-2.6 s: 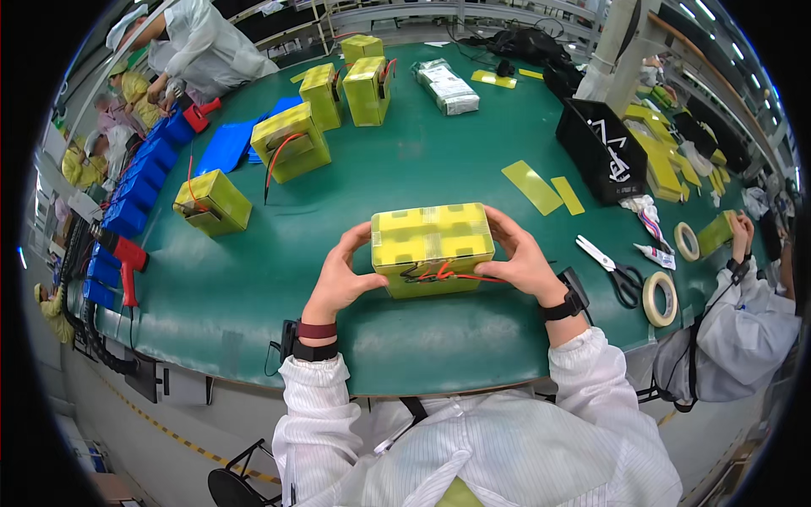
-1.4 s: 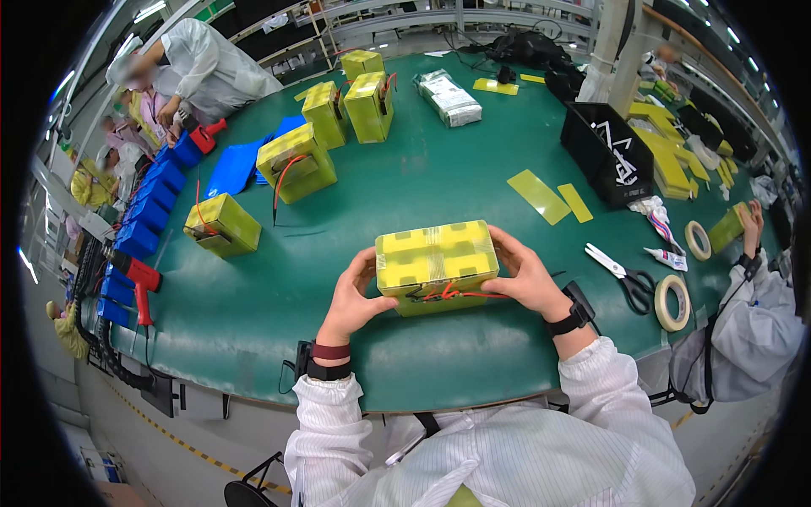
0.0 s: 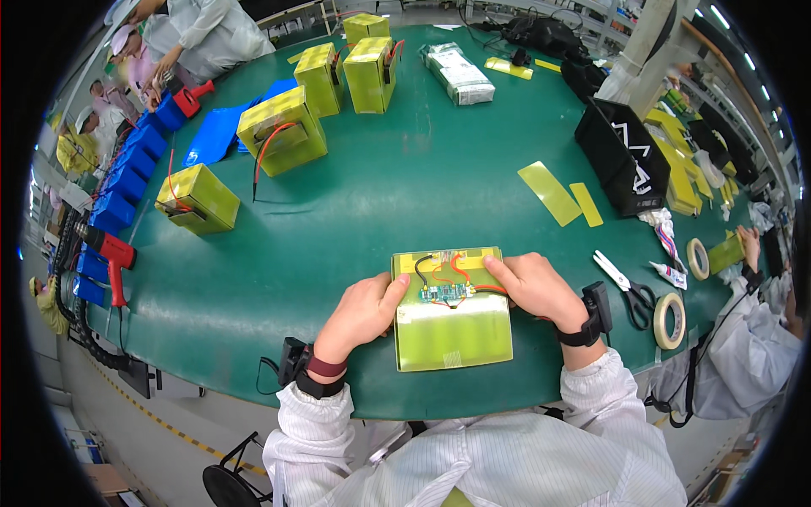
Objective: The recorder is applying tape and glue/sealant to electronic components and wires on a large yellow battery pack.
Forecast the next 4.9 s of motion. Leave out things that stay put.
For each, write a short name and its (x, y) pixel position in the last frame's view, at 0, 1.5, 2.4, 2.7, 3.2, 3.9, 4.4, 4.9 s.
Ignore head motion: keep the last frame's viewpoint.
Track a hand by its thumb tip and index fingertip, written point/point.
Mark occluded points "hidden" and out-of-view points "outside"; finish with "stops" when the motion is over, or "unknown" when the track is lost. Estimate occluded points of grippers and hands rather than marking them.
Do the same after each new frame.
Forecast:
left hand: (404, 272)/(390, 303) (430, 297)/(435, 283) (424, 299)/(427, 289) (427, 308)/(428, 299) (424, 302)/(423, 297) (439, 304)/(441, 298) (437, 299)/(436, 289) (435, 299)/(436, 292)
right hand: (485, 258)/(506, 285) (479, 287)/(456, 283) (486, 288)/(477, 278) (475, 306)/(473, 300) (474, 309)/(465, 299) (475, 303)/(475, 297) (474, 303)/(472, 295) (464, 305)/(470, 299)

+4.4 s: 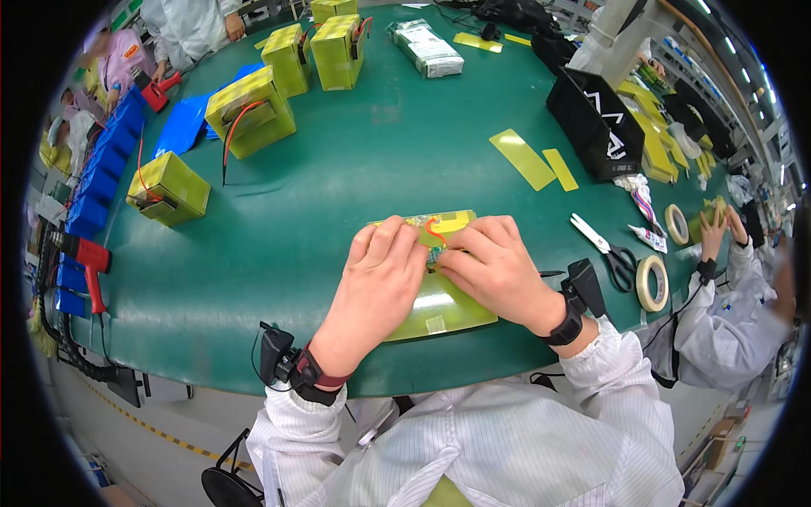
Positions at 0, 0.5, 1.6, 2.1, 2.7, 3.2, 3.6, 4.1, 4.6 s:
left hand: (414, 267)/(413, 256) (413, 268)/(413, 259) (401, 270)/(403, 263) (332, 223)/(333, 221) (319, 218)/(318, 213) (375, 241)/(366, 219) (305, 329)/(299, 312) (295, 344)/(288, 324) (499, 361)/(519, 350)
right hand: (452, 269)/(450, 260) (442, 271)/(448, 265) (488, 233)/(494, 238) (498, 220)/(505, 241) (485, 220)/(485, 236) (509, 198)/(506, 217) (522, 216)/(513, 223) (625, 296)/(645, 281) (636, 312)/(648, 303)

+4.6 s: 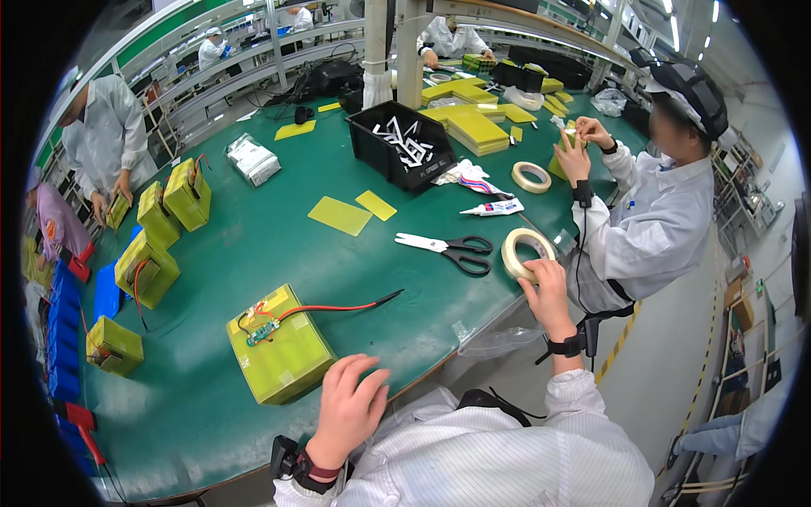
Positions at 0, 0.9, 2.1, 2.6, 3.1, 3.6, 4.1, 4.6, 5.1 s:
roll of cream tape: (527, 253) (586, 252) (420, 322) (401, 333) stops
black-handled scissors: (445, 247) (445, 247) (445, 247) (440, 249) (454, 246) (448, 402) (425, 422) (401, 421) (405, 418)
left hand: (379, 390)/(383, 374) (445, 366)/(452, 336) (350, 414)/(346, 418) (323, 412)/(330, 417) (325, 415)/(342, 417) (329, 423)/(353, 424) (331, 430)/(352, 429) (335, 429)/(351, 428) (344, 422)/(350, 426)
right hand: (524, 279)/(529, 264) (604, 232)/(605, 241) (432, 349)/(424, 326) (449, 263)/(442, 242) (488, 263)/(468, 231) (471, 430)/(444, 405) (444, 444)/(422, 425) (421, 447)/(393, 424) (422, 442)/(402, 420)

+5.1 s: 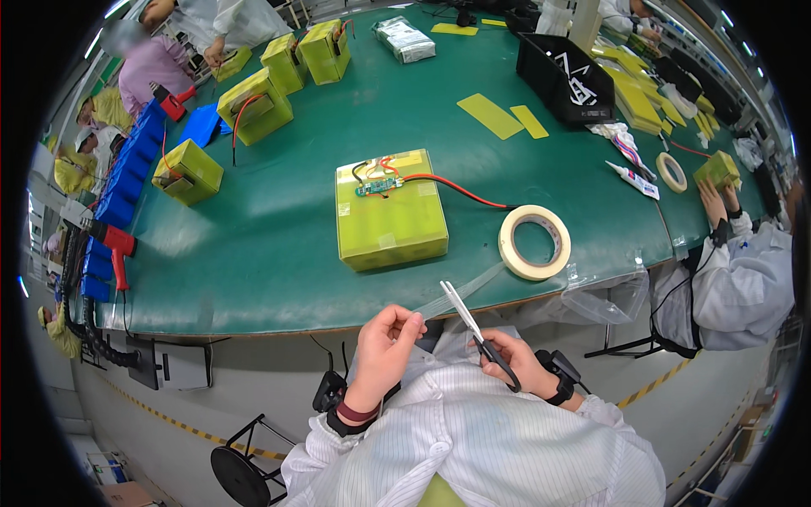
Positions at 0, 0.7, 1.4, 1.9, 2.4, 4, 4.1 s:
roll of cream tape: (533, 242) (533, 242) (533, 242) (533, 242) (533, 242) (549, 227) (566, 227)
black-handled scissors: (479, 337) (478, 345) (485, 354) (489, 333) (482, 333) (633, 337) (674, 301)
strip of clear tape: hidden (413, 260) (432, 242) (429, 246) (430, 244) (611, 269) (623, 270)
left hand: (417, 315)/(419, 323) (416, 306)/(401, 278) (438, 300)/(422, 259) (437, 303)/(420, 263) (440, 304)/(421, 262) (541, 264)/(596, 256) (554, 258)/(606, 252)
right hand: (480, 370)/(469, 339) (480, 384)/(474, 337) (486, 390)/(478, 343) (488, 364)/(476, 335) (480, 365)/(470, 337) (614, 372)/(614, 318) (643, 330)/(651, 285)

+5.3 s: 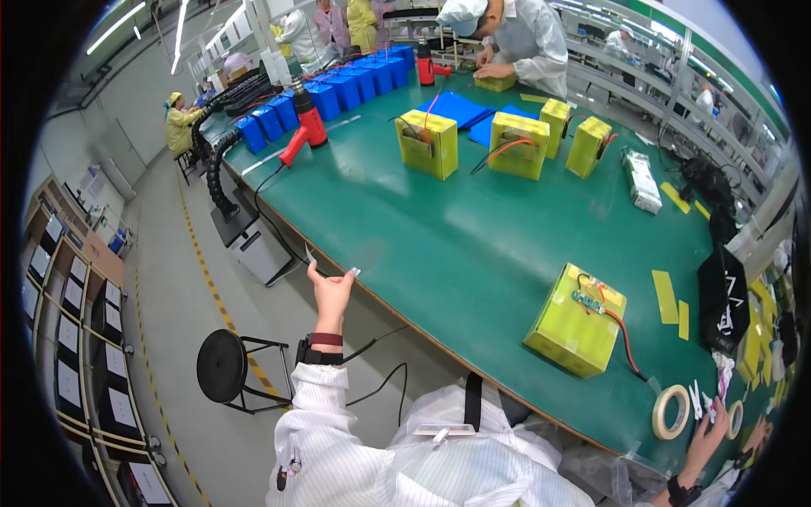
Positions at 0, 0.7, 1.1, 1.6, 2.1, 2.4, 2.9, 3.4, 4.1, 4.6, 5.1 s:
strip of clear tape: (309, 255) (394, 233) (480, 214) (620, 267) (623, 249) (641, 235) (620, 247) stops
left hand: (354, 270)/(316, 260) (300, 249)/(278, 234) (450, 255)/(452, 227) (582, 271)/(581, 282) (589, 259)/(587, 278) (576, 226)/(580, 233) (584, 275)/(576, 272) (582, 281)/(575, 275) stops
right hand: (710, 423)/(720, 404) (687, 452)/(703, 433) (688, 450)/(702, 433) (676, 367)/(687, 351) (617, 285)/(623, 290) (637, 280)/(641, 287) (612, 289)/(613, 298) (607, 294)/(614, 300) (603, 300)/(613, 304) (601, 304)/(613, 304) (610, 305)/(623, 301)

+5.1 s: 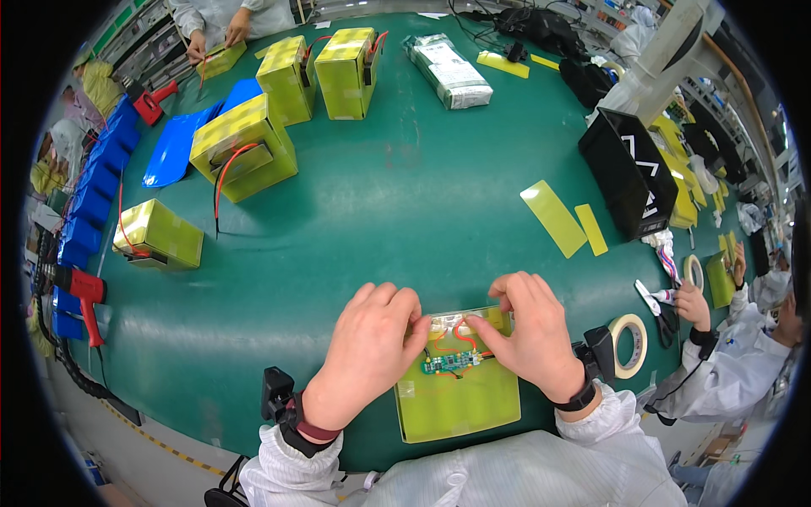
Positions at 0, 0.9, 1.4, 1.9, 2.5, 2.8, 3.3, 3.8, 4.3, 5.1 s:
left hand: (422, 322)/(408, 320) (430, 365)/(443, 319) (427, 358)/(436, 316) (415, 363)/(404, 317) (414, 366)/(424, 333) (417, 363)/(430, 331) (421, 356)/(440, 326) (425, 360)/(440, 327) (444, 367)/(465, 330) (399, 362)/(409, 325)
right hand: (480, 316)/(496, 304) (485, 348)/(460, 323) (478, 349)/(457, 325) (475, 346)/(455, 329) (474, 343)/(455, 328) unknown

